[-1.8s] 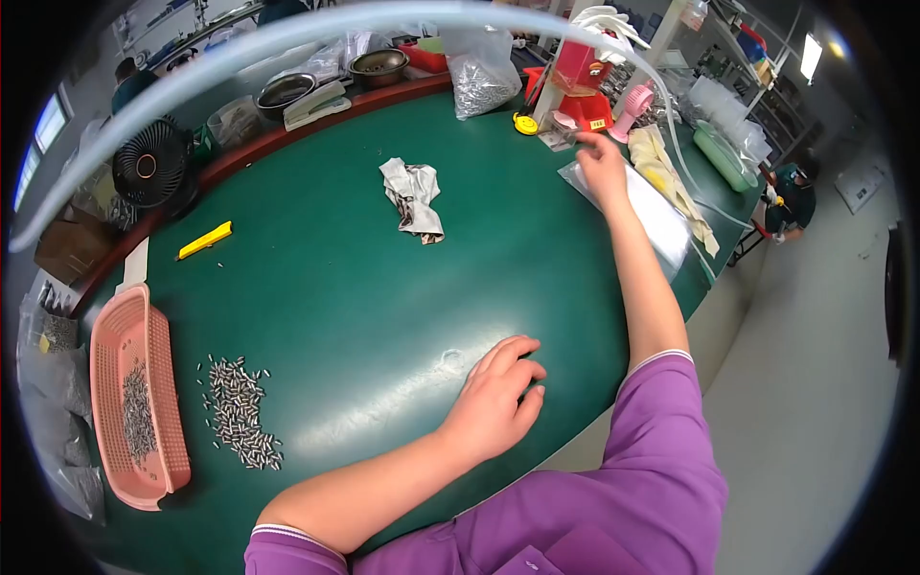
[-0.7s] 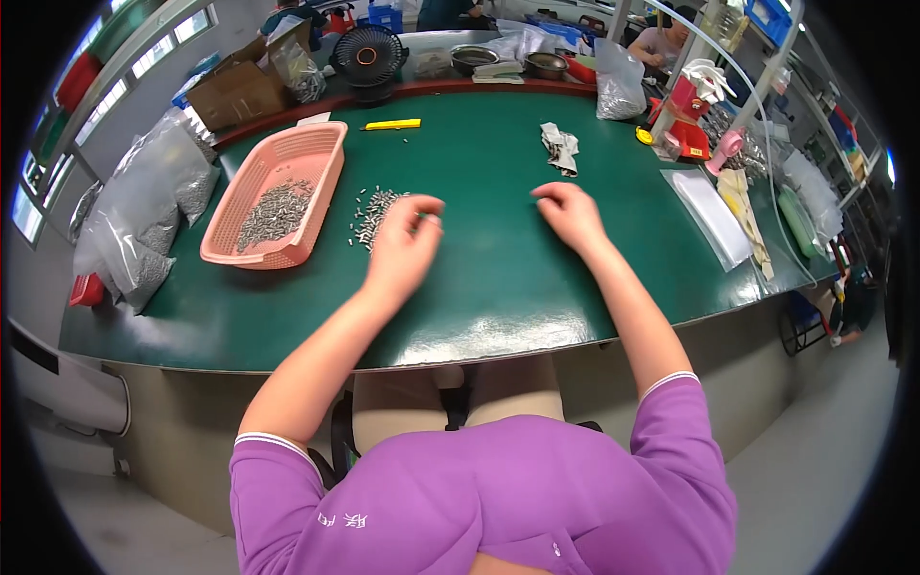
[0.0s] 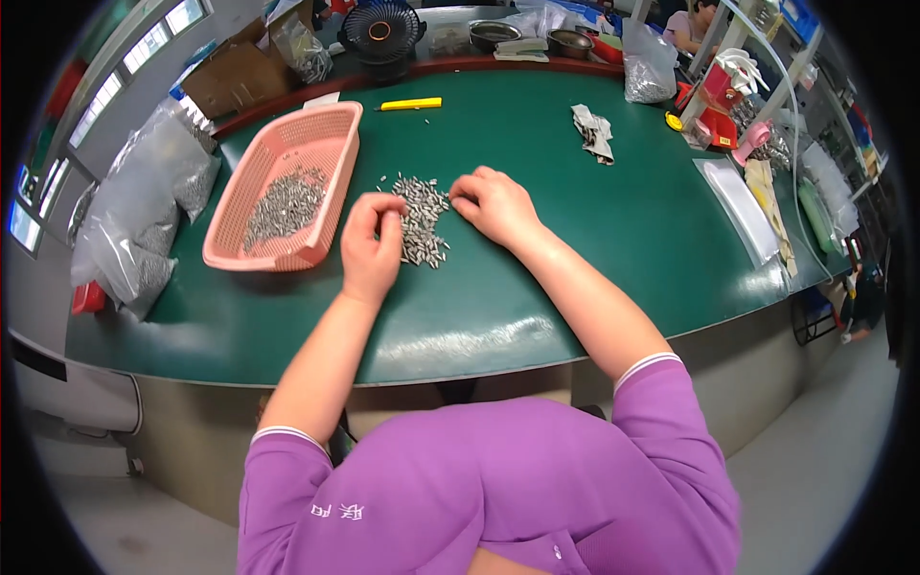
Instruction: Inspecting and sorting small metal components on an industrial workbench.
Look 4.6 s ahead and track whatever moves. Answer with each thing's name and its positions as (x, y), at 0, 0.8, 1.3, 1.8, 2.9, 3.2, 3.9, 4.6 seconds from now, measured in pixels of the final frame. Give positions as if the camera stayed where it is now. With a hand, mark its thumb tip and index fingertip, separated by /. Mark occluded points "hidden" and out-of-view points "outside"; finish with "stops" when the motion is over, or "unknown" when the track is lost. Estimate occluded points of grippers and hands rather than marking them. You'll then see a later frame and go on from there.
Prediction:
handful of small metal pins: hidden hidden (418, 238) (424, 244) (425, 250) (417, 257) (421, 261) (424, 265)
left hand: (392, 213)/(399, 207) (435, 233)/(446, 241) (410, 230)/(428, 244) (419, 235)/(436, 246) (422, 240)/(435, 254) (414, 231)/(433, 249) (423, 237)/(442, 247) (424, 238)/(444, 240)
right hand: (460, 201)/(458, 198) (450, 227)/(446, 221) (469, 225)/(464, 217) (463, 250)/(462, 240) (458, 254)/(455, 246) (460, 262)/(458, 253) (459, 234)/(455, 224) (444, 253)/(445, 246)

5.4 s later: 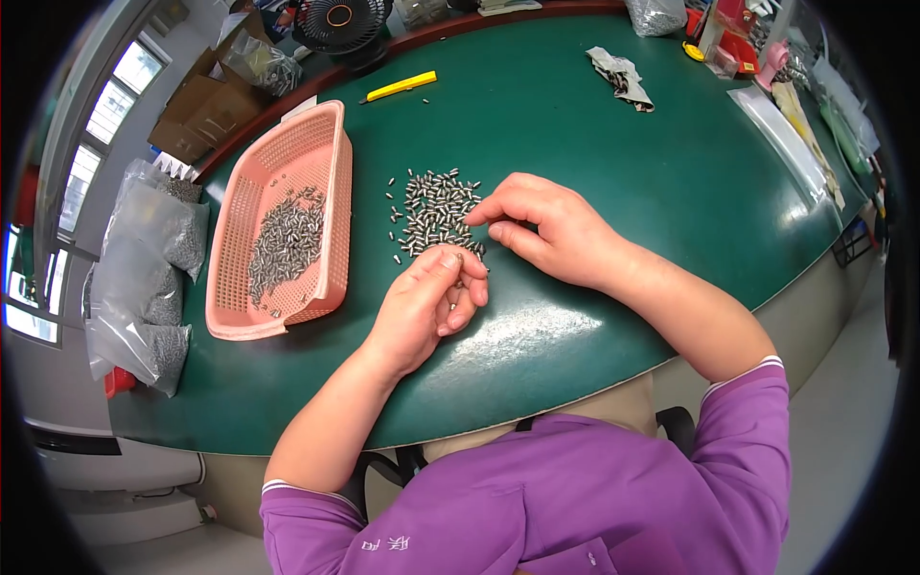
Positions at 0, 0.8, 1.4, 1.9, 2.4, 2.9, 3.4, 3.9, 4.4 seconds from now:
right hand: (497, 229)/(480, 218) (489, 248)/(489, 236) (494, 241)/(484, 233) (490, 246)/(488, 237) (479, 251)/(470, 241) (486, 262)/(472, 250) (498, 251)/(495, 240) (497, 268)/(490, 254) (488, 254)/(488, 241)

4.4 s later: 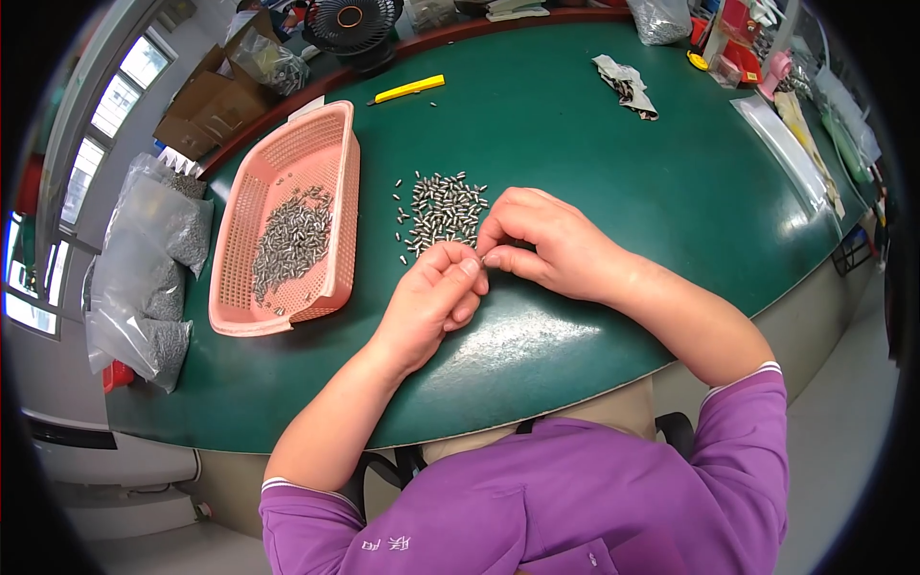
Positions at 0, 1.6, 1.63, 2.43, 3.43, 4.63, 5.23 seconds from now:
left hand: (471, 259)/(480, 261) (457, 254)/(464, 248) (456, 254)/(464, 249) (458, 251)/(480, 260) (467, 257)/(474, 254) (463, 253)/(478, 257) (452, 248)/(480, 254)
right hand: (494, 257)/(495, 244) (498, 273)/(494, 261) (498, 271)/(494, 259) (500, 236)/(493, 224) (484, 256)/(479, 243) (491, 245)/(482, 234) (496, 253)/(489, 241)

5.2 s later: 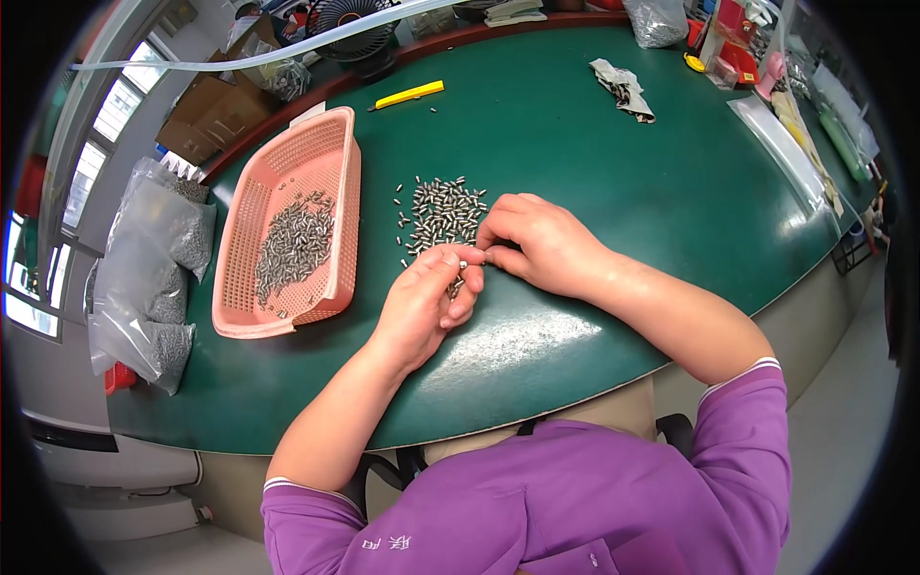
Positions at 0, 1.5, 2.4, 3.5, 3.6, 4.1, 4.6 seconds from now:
left hand: (452, 251)/(480, 256) (445, 248)/(475, 254) (465, 258)/(476, 250) (474, 266)/(478, 258) (469, 261)/(477, 257) (450, 250)/(470, 259) (469, 261)/(479, 263)

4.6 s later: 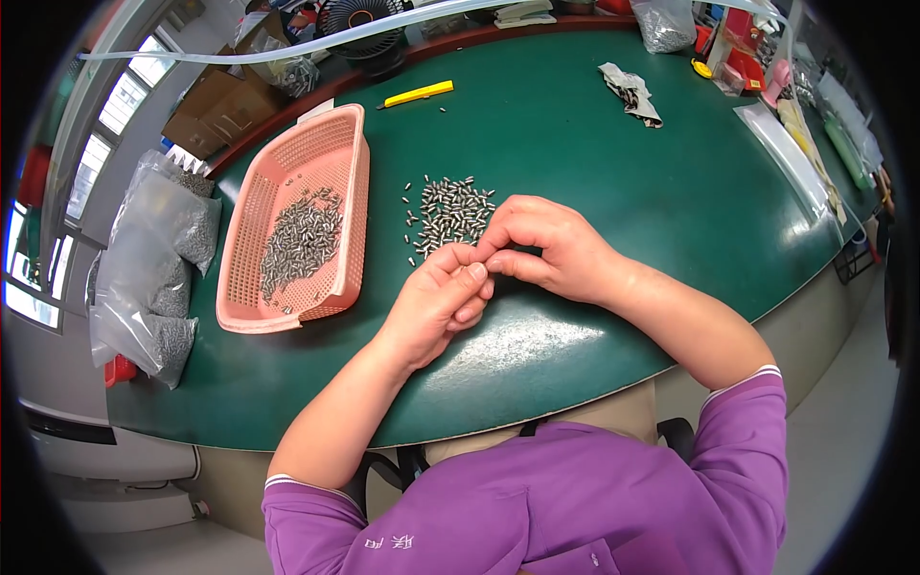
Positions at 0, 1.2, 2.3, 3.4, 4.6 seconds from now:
left hand: (477, 260)/(487, 263) (471, 256)/(479, 257) (444, 240)/(461, 246) (425, 232)/(452, 240) (440, 241)/(465, 253)
right hand: (496, 263)/(490, 251) (499, 262)/(500, 247) (499, 278)/(499, 266) (497, 295)/(492, 287) (497, 300)/(492, 290)

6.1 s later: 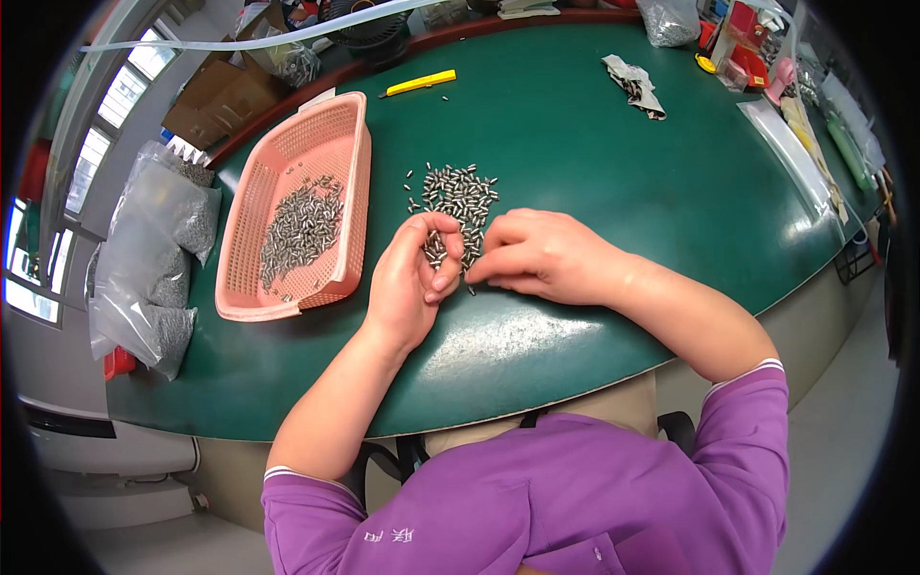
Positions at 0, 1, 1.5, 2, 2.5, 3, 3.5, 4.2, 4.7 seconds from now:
handful of small metal pins: (434, 250) (458, 258) (439, 251) (448, 257) (462, 259) (468, 273) (449, 254) (447, 266) (451, 266)
left hand: (419, 221)/(449, 225) (481, 251)/(485, 247) (426, 219)/(460, 225) (439, 224)/(463, 229) (488, 256)/(488, 242) (471, 238)/(490, 250) (447, 220)/(468, 224) (461, 220)/(467, 221) (462, 228)/(466, 232)
right hand: (500, 283)/(482, 276) (498, 240)/(494, 233) (506, 250)/(485, 235) (511, 247)/(509, 238) (497, 237)/(496, 234) (516, 198)/(512, 206) (528, 184)/(517, 169) (502, 196)/(503, 187) (492, 209)/(485, 198)

